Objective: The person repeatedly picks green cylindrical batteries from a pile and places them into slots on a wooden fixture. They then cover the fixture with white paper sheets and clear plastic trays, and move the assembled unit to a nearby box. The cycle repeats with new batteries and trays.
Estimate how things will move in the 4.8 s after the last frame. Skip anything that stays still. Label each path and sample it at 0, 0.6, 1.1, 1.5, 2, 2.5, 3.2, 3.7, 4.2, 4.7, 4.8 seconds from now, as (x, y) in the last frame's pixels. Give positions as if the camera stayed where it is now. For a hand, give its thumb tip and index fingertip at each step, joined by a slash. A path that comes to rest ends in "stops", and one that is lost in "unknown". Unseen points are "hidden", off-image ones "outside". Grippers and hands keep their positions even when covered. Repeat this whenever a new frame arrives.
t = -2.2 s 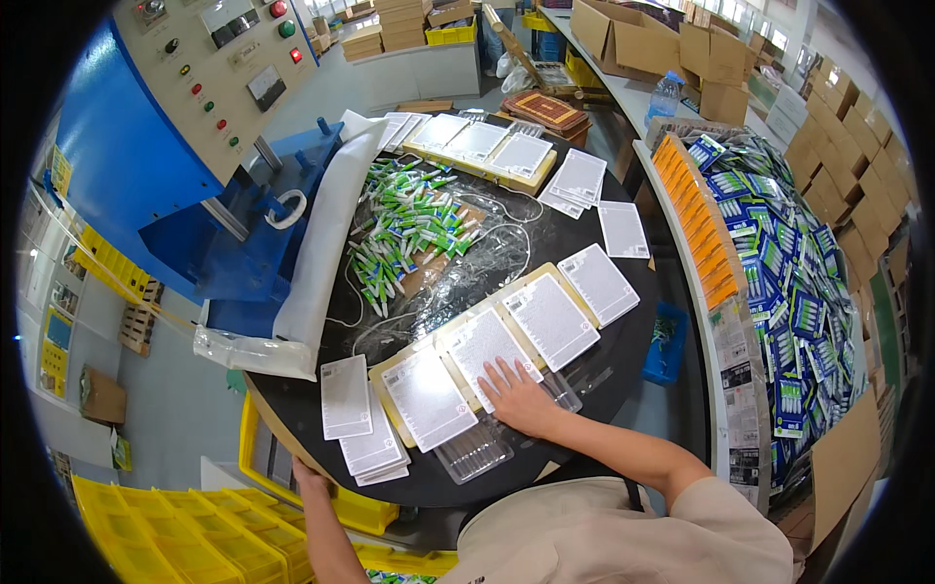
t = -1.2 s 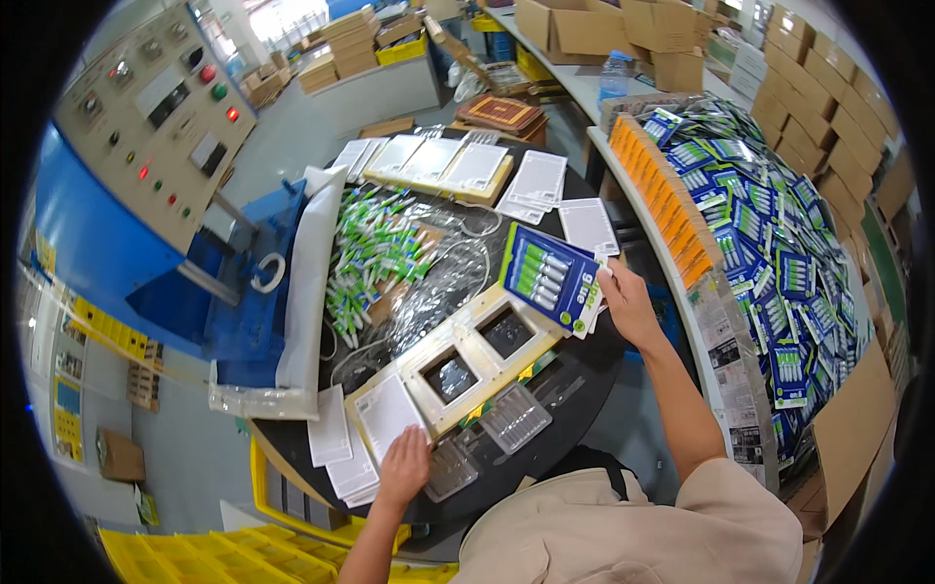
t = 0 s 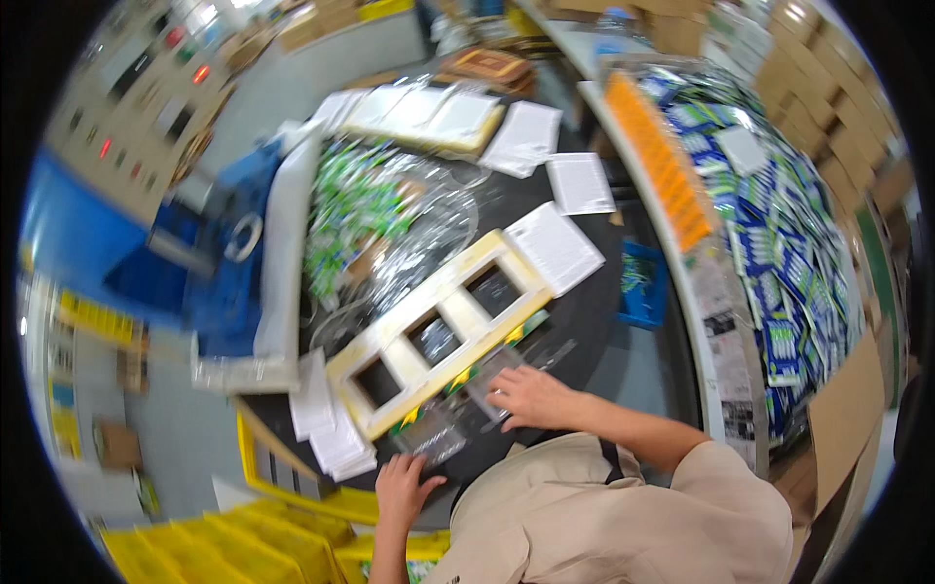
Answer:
clear plastic blister tray: (432, 435) (432, 435) (371, 385) stops
clear plastic blister tray: (497, 383) (503, 380) (429, 346) stops
clear plastic blister tray: hidden hidden (508, 399) (508, 399) (508, 399) (504, 378) (521, 381) (495, 285) (504, 289) stops
left hand: (447, 477)/(429, 461) (443, 461)/(437, 459) (392, 434)/(391, 426) (384, 415)/(379, 406) (422, 381)/(415, 367) (530, 420)/(509, 389) (544, 410)/(512, 381) (527, 415)/(496, 389) (343, 369)/(335, 360) (343, 303)/(333, 309) (341, 305)/(332, 309)
right hand: (512, 423)/(501, 403) (523, 405)/(514, 403) (470, 377)/(464, 372) (444, 363)/(437, 363) (488, 401)/(474, 384) (536, 407)/(531, 400) (539, 400)/(537, 397) (532, 307)/(523, 302) (524, 316)/(512, 313) (362, 304)/(354, 299) (351, 305)/(348, 302)

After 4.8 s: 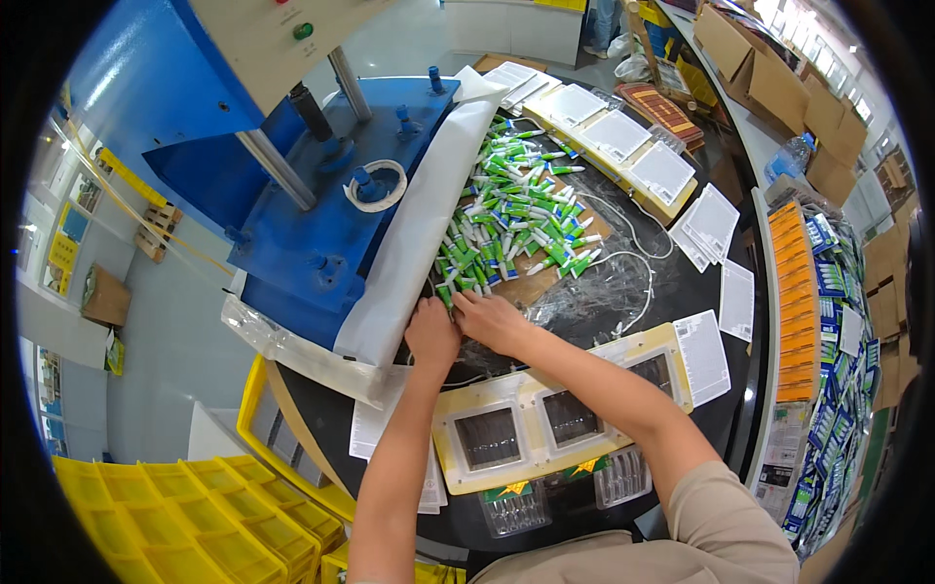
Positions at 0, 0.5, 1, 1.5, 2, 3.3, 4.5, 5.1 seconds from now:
green and white tube: (444, 296) (441, 400) (466, 436) stops
green and white tube: (463, 288) (494, 430) (477, 431) (477, 439) stops
green and white tube: hidden hidden hidden (448, 271) (485, 386) (488, 436) stops
green and white tube: hidden hidden hidden (471, 260) (537, 386) (498, 434) stops
green and white tube: hidden hidden hidden hidden hidden (461, 280) (508, 432) (508, 432)
green and white tube: hidden hidden hidden hidden hidden hidden (475, 453) (561, 418)
green and white tube: hidden hidden hidden hidden hidden hidden (485, 273) (591, 409)
left hand: (452, 311)/(439, 310) (444, 421)/(434, 407) (479, 457)/(467, 447) (445, 309)/(447, 286) (489, 416)/(494, 400) (453, 332)/(450, 314) (465, 446)/(467, 433) (553, 446)/(562, 428)
right hand: (471, 322)/(468, 316) (511, 443)/(499, 434) (502, 454)/(490, 443) (471, 274)/(482, 271) (551, 399)/(547, 380) (468, 290)/(478, 285) (488, 282)/(498, 275) (593, 424)/(593, 408)

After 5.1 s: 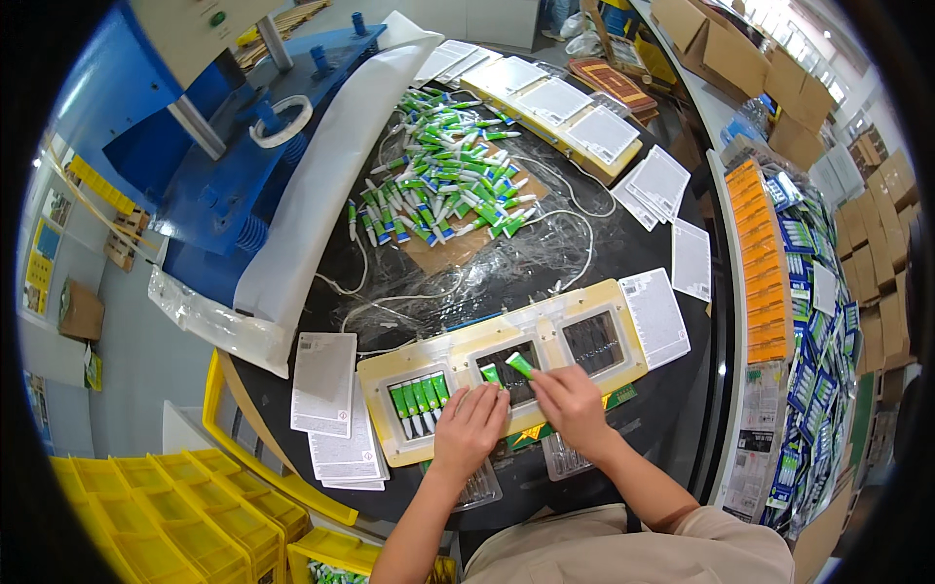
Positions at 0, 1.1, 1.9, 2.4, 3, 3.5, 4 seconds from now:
green and white tube: (522, 365) (502, 370) stops
green and white tube: hidden (550, 336) (530, 358) (524, 360) stops
green and white tube: hidden hidden hidden hidden hidden (499, 222) (533, 361)
left hand: (497, 414)/(503, 394) (459, 288)/(464, 270) (515, 395)/(520, 376) (526, 415)/(512, 388) (530, 421)/(523, 380) (532, 418)/(525, 379) (527, 413)/(521, 378)
right hand: (537, 388)/(534, 371) (552, 341)/(549, 323) (544, 394)/(536, 373) (536, 402)/(526, 376) (501, 240)/(503, 229) (518, 249)/(512, 236) (546, 388)/(539, 366)

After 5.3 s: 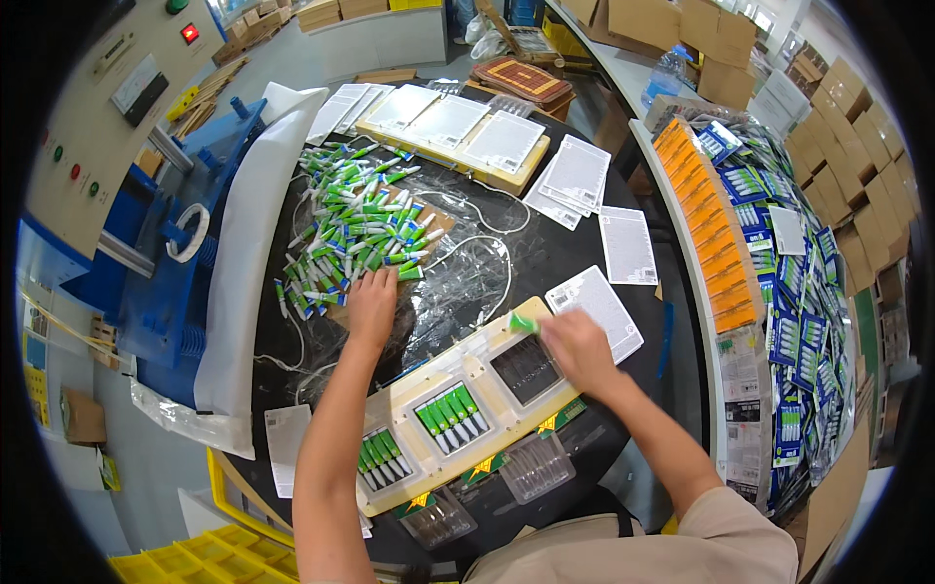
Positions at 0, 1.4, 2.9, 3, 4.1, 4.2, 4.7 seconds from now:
green and white tube: (523, 324) (497, 367) (497, 367) (497, 367) (497, 367) (497, 367) hidden
green and white tube: (408, 273) (505, 361) (506, 362) (506, 362) (506, 362) (506, 362) hidden
white backing card: (599, 310) (599, 310) (599, 310) (599, 310) (609, 308) (562, 346) (531, 373)
left hand: (390, 287)/(391, 270) (532, 402)/(524, 381) (543, 370)/(550, 353) (544, 369)/(549, 352) (293, 476)/(262, 450) (297, 477)/(268, 449) (352, 520)/(308, 467)
right hand: (543, 336)/(539, 323) (541, 374)/(538, 358) (568, 374)/(567, 362) (575, 375)/(573, 363) (639, 356)/(632, 331) (605, 382)/(595, 358) (567, 414)/(543, 392)

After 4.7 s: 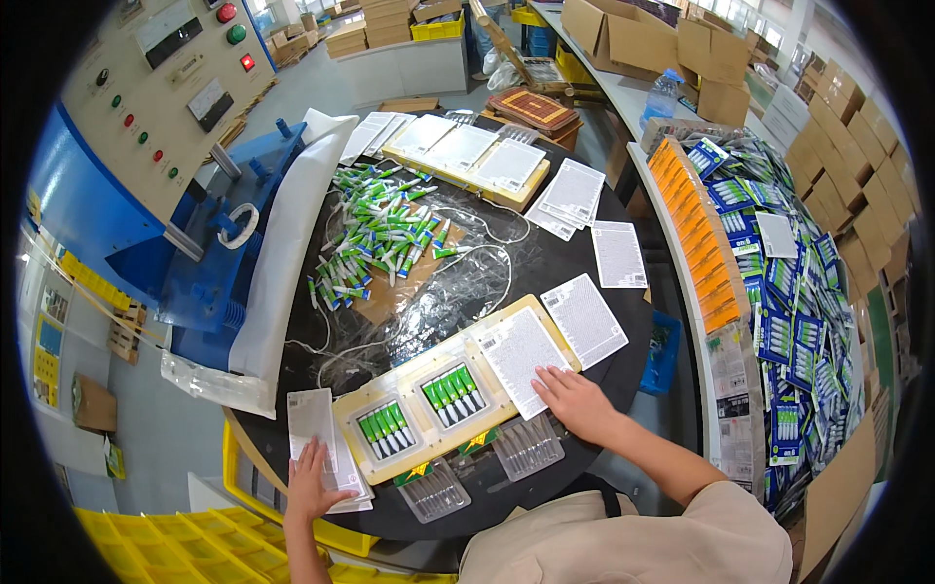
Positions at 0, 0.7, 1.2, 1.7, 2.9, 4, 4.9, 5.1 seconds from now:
white backing card: (584, 320) (589, 339) (441, 422) (448, 410) (458, 400) (444, 406) hidden hidden
white backing card: (311, 429) (317, 453) (326, 449) (390, 438) hidden (377, 441) hidden hidden
round black turntable: (431, 296) (431, 296) (431, 296) (431, 296) (431, 296) (410, 289) (425, 309) (418, 307)
sealed glue blister pack: hidden (463, 148) (463, 148) (463, 148) (463, 148) (463, 148) (463, 148) (528, 323)
left hand: (356, 497)/(321, 445) (355, 501)/(336, 472) (378, 488)/(367, 461) (447, 467)/(430, 442) unknown
right hand: (559, 402)/(537, 380) (615, 366)/(605, 347) (491, 435)/(475, 416) (494, 438)/(476, 417) (434, 421)/(425, 383) (648, 298)/(641, 303) (609, 341)/(602, 318) (554, 383)/(546, 347)

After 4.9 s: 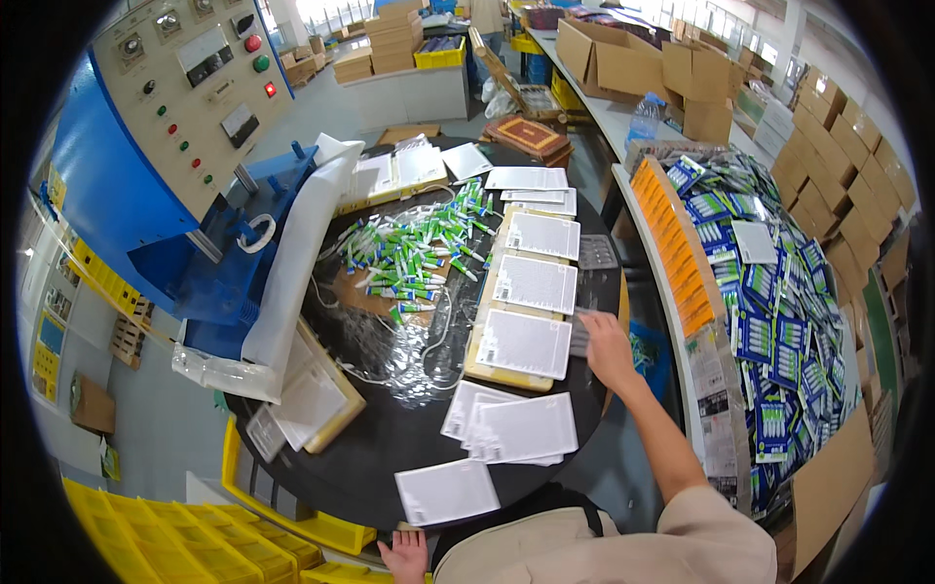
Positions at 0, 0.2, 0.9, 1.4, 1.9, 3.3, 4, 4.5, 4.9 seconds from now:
sealed glue blister pack: (535, 283) (517, 334) (516, 353) (546, 348) (484, 463) hidden hidden hidden hidden
sealed glue blister pack: (544, 235) (544, 235) (531, 356) (558, 356) hidden hidden hidden hidden hidden
sealed glue blister pack: (524, 343) (524, 343) (524, 343) (391, 419) (460, 442) hidden hidden hidden hidden
clear plastic blister tray: hidden (451, 478) (451, 478) (451, 478) hidden (446, 472) (388, 419) stops
clear plastic blister tray: (596, 251) (596, 251) (596, 251) (596, 251) (596, 251) (552, 422) (453, 393) stops
clear plastic blister tray: hidden hidden hidden hidden hidden hidden (540, 454) (531, 431) (530, 432)
left hand: (373, 541)/(393, 525) (338, 535)/(356, 513) (255, 477)/(279, 469) (439, 456)/(444, 434) (456, 445)/(473, 415) (452, 500)/(448, 500) (398, 442)/(391, 433) (504, 480)/(498, 470) (516, 496)/(517, 482)
right hand: (590, 344)/(582, 323) (539, 384)/(532, 351) (520, 413)/(528, 391) (581, 363)/(582, 362) (515, 455)/(512, 451) (560, 448)/(558, 445) (510, 440)/(496, 422) (544, 463)/(543, 458) (540, 455)/(545, 451)

